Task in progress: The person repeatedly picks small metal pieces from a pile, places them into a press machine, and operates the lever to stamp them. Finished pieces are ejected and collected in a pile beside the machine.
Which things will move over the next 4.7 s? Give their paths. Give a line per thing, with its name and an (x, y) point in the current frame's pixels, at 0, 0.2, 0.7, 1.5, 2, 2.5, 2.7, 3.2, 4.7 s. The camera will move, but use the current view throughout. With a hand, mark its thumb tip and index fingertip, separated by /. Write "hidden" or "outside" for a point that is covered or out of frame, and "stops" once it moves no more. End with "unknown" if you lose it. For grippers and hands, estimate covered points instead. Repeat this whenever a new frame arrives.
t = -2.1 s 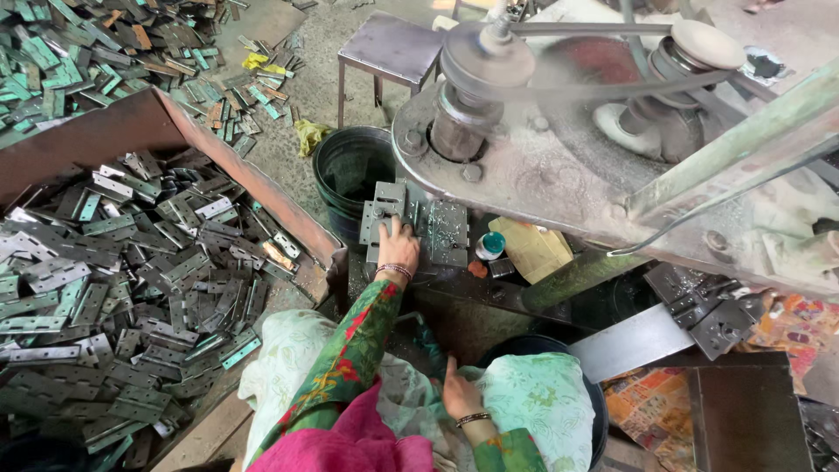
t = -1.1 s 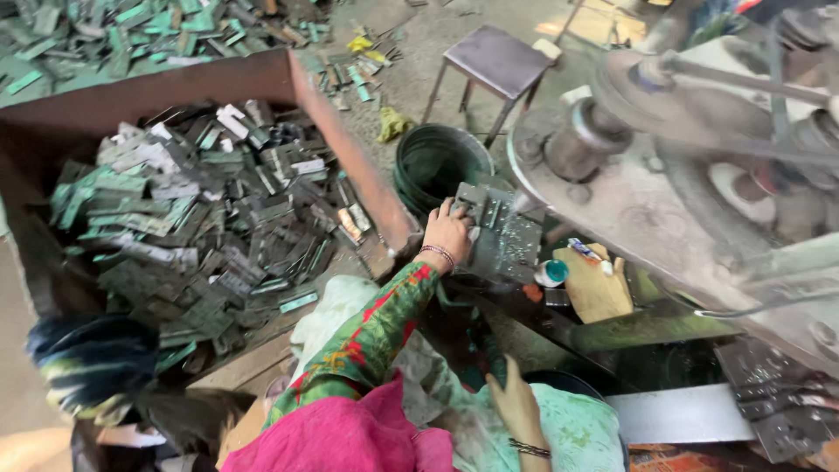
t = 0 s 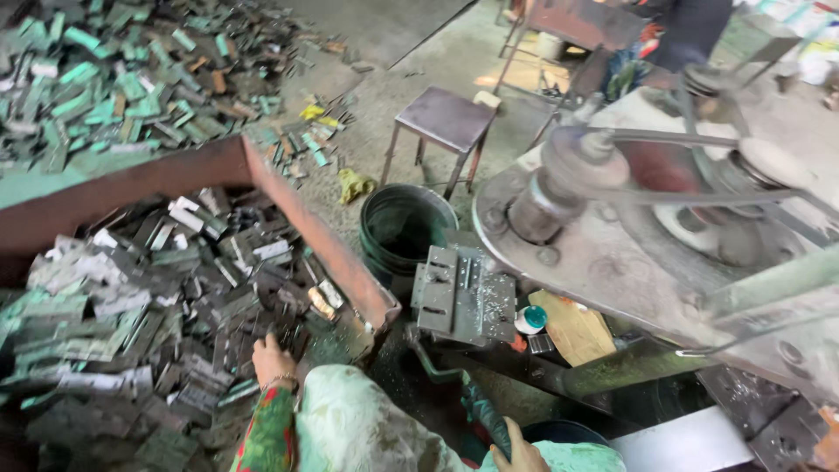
press lever with green wrapped handle: (485, 413) (497, 431) (521, 421) (513, 425) (521, 420) (526, 409) (515, 403) (479, 422) (487, 419)
steel hinge: (278, 337) (283, 378) (389, 304) (469, 313) (468, 315) (462, 311) (463, 307) (463, 296) (468, 276)
left hand: (286, 349)/(274, 333) (290, 381)/(275, 363) (396, 314)/(388, 294) (471, 342)/(468, 326) (468, 343)/(469, 330) (461, 328)/(459, 315) (455, 321)/(452, 312) (459, 316)/(456, 310) (462, 293)/(459, 284)
right hand: (491, 446)/(504, 413) (505, 466)/(514, 429) (513, 449)/(527, 417) (497, 442)/(511, 412) (503, 443)/(517, 411) (507, 429)/(522, 403) (500, 420)/(513, 397) (480, 468)/(494, 442) (488, 458)/(504, 423)

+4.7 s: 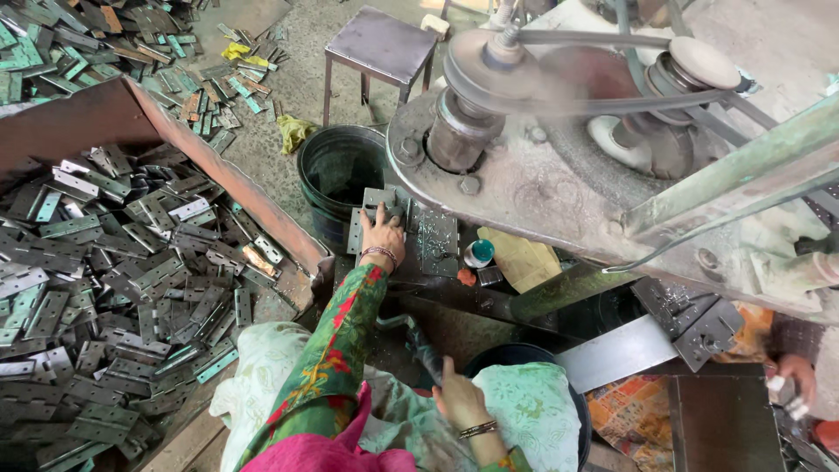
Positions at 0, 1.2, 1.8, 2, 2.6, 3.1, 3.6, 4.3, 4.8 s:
steel hinge: (405, 218) (397, 281) (415, 258) (406, 277) (403, 247) (404, 241) stops
left hand: (400, 236)/(398, 227) (398, 298)/(398, 286) (383, 263)/(377, 246) (403, 281)/(397, 266) (399, 266)/(395, 260) (404, 264)/(399, 257) (404, 263)/(399, 253) (400, 258)/(394, 257) (395, 264)/(393, 259)
right hand: (434, 389)/(449, 356) (431, 379)/(446, 352) (428, 285)/(429, 273) (412, 299)/(410, 277) (425, 404)/(440, 367) (427, 388)/(443, 356) (435, 379)/(447, 346) (435, 378)/(449, 346) (431, 389)/(444, 357)

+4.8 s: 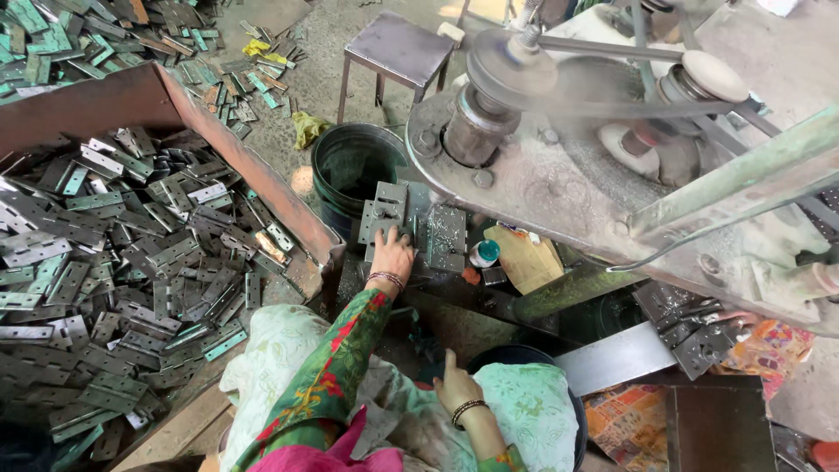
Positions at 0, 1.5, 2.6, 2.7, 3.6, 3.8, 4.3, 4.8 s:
steel hinge: (413, 229) (413, 218) (417, 218) (418, 211) (422, 208) (420, 203) hidden hidden
left hand: (407, 254)/(405, 250) (408, 240)/(407, 232) (414, 244)/(409, 238) (418, 235)/(411, 229) (416, 232)/(413, 225) (418, 233)/(415, 224) (259, 293)/(254, 286) (203, 352)/(189, 334)
right hand: (436, 378)/(450, 348) (435, 379)/(450, 351) (446, 373)/(459, 342) (444, 375)/(457, 345) (438, 373)/(445, 340) (432, 374)/(447, 345) (454, 363)/(466, 334) (453, 363)/(465, 337)

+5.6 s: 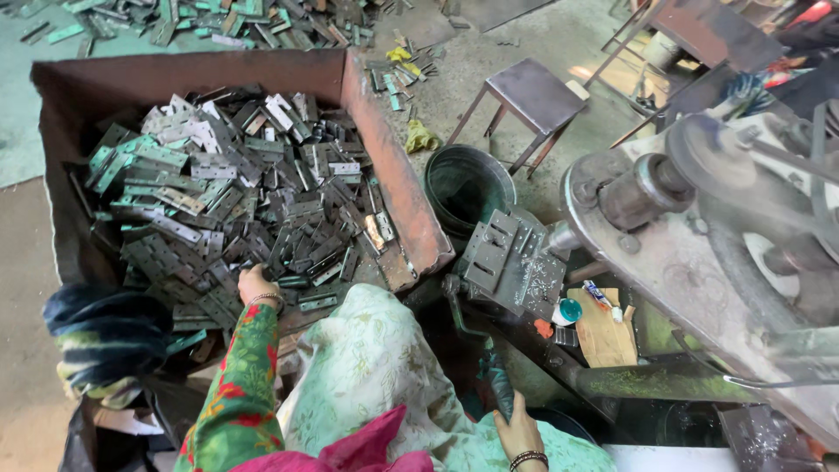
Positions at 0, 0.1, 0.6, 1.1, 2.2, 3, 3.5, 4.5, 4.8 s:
press lever with green wrapped handle: (498, 383) (500, 385) (499, 378) (504, 387) (502, 390) (483, 382) (500, 373) (480, 380) (499, 378)
steel hinge: (249, 267) (264, 263) (425, 214) (516, 283) (515, 268) (520, 250) (515, 259) (522, 246) (518, 251)
left hand: (274, 281)/(265, 260) (278, 273)/(268, 254) (408, 228)/(423, 216) (503, 319)/(514, 308) (503, 286)/(511, 278) (511, 271)/(505, 265) (509, 279)/(501, 270) (507, 271)/(505, 262) (505, 275)/(501, 267)
right hand: (496, 412)/(513, 389) (496, 415)/(514, 394) (491, 410)/(511, 389) (491, 409)/(512, 388) (492, 415)/(514, 391) (475, 421)/(501, 396) (498, 410)/(515, 387) (477, 422)/(492, 391) (489, 407)/(510, 385)

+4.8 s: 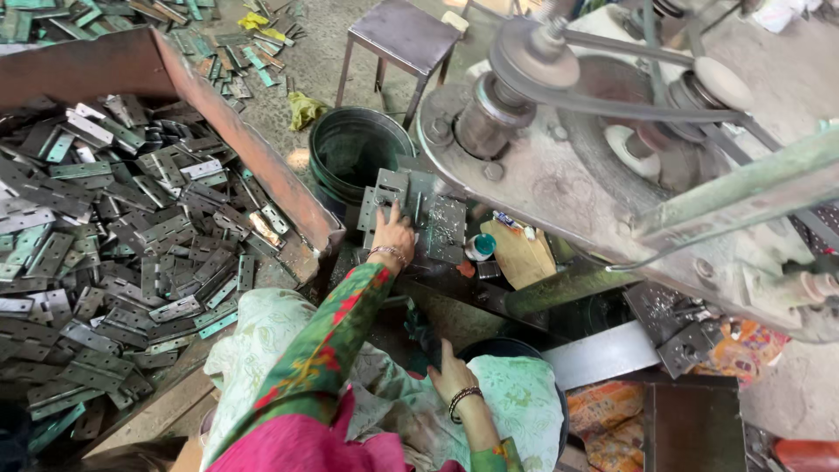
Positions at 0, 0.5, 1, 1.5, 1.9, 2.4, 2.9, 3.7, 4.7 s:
steel hinge: (417, 211) (408, 255) (431, 253) (420, 251) (416, 234) (415, 225) (417, 215) (418, 215) (424, 212)
left hand: (410, 239)/(406, 232) (406, 277)/(404, 265) (416, 254)/(417, 248) (414, 253)/(405, 239) (419, 252)/(410, 247) (415, 242)/(407, 237) (415, 234)/(409, 228) (413, 242)/(407, 233) (416, 231)/(413, 221)
right hand: (431, 370)/(445, 341) (434, 371)/(449, 340) (453, 289)/(460, 273) (429, 280)/(427, 260) (435, 361)/(453, 323) (428, 380)/(446, 349) (424, 378)/(442, 353) (435, 368)/(448, 336) (429, 379)/(439, 345)

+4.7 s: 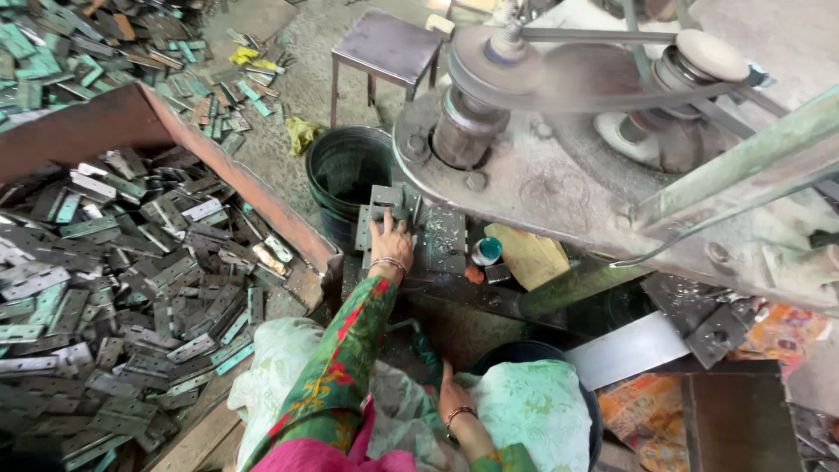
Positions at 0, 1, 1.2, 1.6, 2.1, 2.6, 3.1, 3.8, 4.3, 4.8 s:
press lever with green wrapped handle: (427, 357) (443, 336) (444, 335) (441, 332) (439, 330) (431, 337) (438, 346) (432, 347) (429, 347) (421, 345)
steel hinge: (414, 216) (181, 315) hidden hidden hidden hidden hidden hidden hidden hidden
steel hinge: hidden hidden hidden hidden (202, 341) (229, 306) (402, 235) (407, 236) (405, 234) (404, 225)
left hand: (408, 236)/(405, 227) (218, 339)/(201, 319) (206, 344)/(198, 331) (222, 357)/(213, 335) (235, 348)/(225, 334) (239, 312)/(223, 298) (407, 279)/(411, 259) (404, 257)/(395, 254) (407, 253)/(397, 249) (405, 253)/(399, 245)
right hand: (442, 383)/(447, 347) (453, 361)/(463, 330) (454, 360)/(464, 329) (451, 358)/(462, 329) (451, 357)/(461, 328) (441, 364)/(454, 333) (440, 366)/(451, 336) (435, 372)/(448, 341) (427, 370)/(445, 357) (418, 367)/(435, 342)

